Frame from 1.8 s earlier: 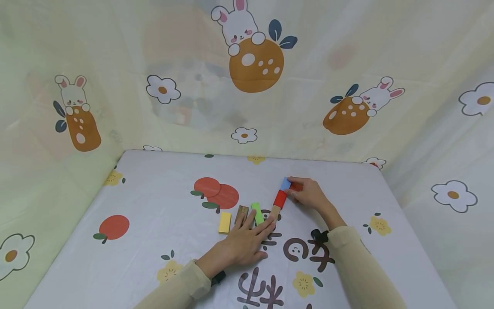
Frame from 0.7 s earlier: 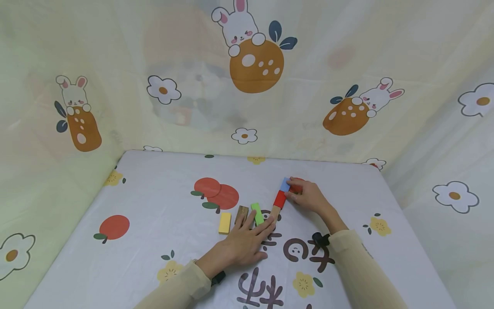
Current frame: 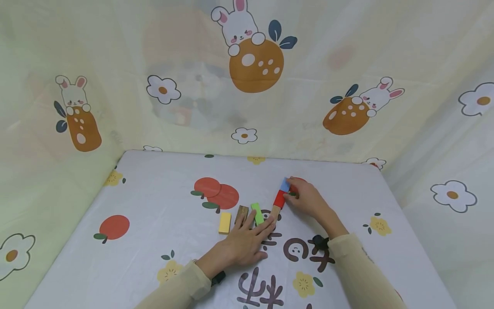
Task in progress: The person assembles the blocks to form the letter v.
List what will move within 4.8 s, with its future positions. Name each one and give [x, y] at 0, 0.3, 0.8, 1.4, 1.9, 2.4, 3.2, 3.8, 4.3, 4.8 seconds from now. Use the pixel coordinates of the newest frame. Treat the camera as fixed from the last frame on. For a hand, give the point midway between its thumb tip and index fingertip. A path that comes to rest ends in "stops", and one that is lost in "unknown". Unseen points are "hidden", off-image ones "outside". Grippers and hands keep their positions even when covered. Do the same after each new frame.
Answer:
right hand: [292, 187] [290, 193] [284, 204] stops

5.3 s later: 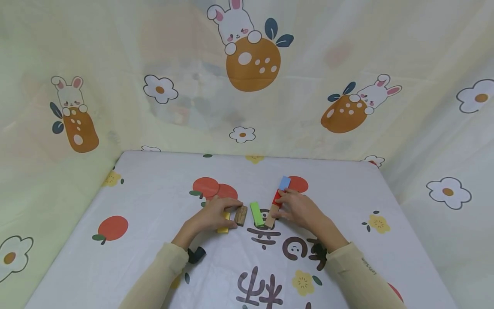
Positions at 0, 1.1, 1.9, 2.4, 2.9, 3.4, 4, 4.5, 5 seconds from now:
brown wooden block: [241, 215] [241, 216] [248, 203] [248, 188] [250, 189] [251, 191] stops
left hand: [249, 213] [249, 213] [255, 201] [256, 188] [257, 187] [258, 190] stops

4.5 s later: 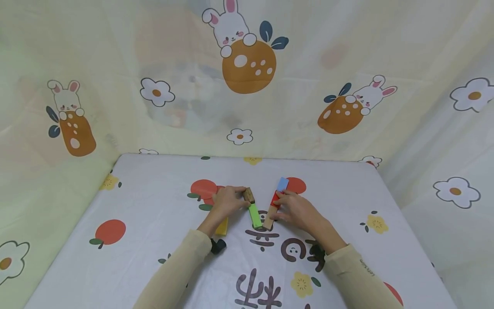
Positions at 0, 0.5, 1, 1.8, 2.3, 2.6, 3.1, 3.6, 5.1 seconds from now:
left hand: [256, 194] [257, 194] [257, 195] [257, 195] [257, 195] [258, 195] [258, 195] [261, 204] [242, 213]

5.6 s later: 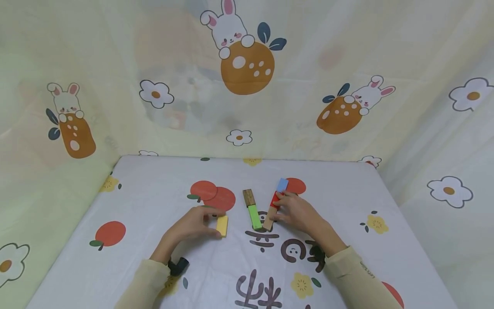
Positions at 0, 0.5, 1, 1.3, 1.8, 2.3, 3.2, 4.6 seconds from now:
yellow block: [222, 226] [222, 226] [222, 227] [222, 226] [222, 226] [220, 214] [228, 189] [244, 181]
left hand: [232, 223] [230, 223] [230, 224] [230, 225] [230, 224] [229, 213] [236, 188] [251, 180]

